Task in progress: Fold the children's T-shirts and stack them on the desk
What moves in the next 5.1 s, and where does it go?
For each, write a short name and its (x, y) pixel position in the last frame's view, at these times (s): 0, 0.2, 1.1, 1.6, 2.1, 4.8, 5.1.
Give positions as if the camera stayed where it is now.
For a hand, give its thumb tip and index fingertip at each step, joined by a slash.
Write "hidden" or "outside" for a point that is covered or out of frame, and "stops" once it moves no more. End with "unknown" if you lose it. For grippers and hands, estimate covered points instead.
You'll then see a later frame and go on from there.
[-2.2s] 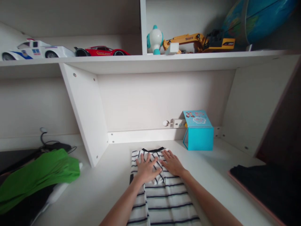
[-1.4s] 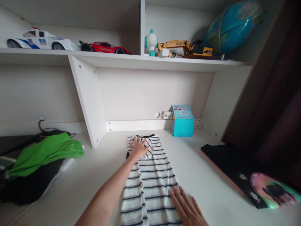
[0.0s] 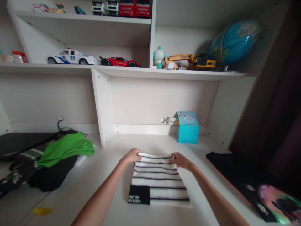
white T-shirt with black stripes: (158, 179) (157, 176) (165, 154) (165, 171) (168, 180) (240, 181) (240, 181)
left hand: (142, 159)/(139, 159) (140, 158)/(139, 157) (140, 143)/(145, 141) (162, 194)/(165, 195) (147, 168)/(146, 170) (140, 158)/(143, 159) (141, 157)/(142, 158)
right hand: (171, 160)/(172, 162) (171, 158)/(171, 159) (180, 178)/(176, 173) (181, 180)/(177, 178) (191, 176)/(191, 176) unknown

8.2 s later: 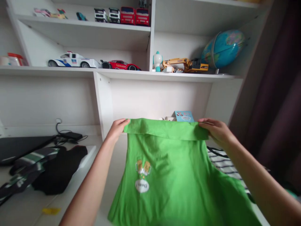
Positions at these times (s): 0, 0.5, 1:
green T-shirt with beer mug print: (172, 176) (161, 148) (158, 176)
left hand: (130, 119)/(128, 122) (124, 151)/(119, 156) (151, 156)/(148, 151)
right hand: (195, 120)/(196, 119) (201, 146)/(200, 143) (175, 172)/(175, 163)

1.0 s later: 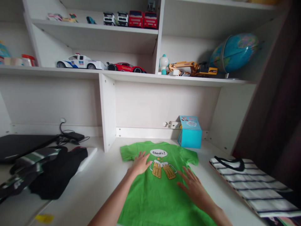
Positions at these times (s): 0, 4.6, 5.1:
green T-shirt with beer mug print: (161, 185) (174, 187) (171, 185)
left hand: (153, 163)/(151, 157) (159, 160)/(157, 152) (137, 144)/(139, 142)
right hand: (180, 183)/(179, 172) (188, 157)/(189, 158) unknown

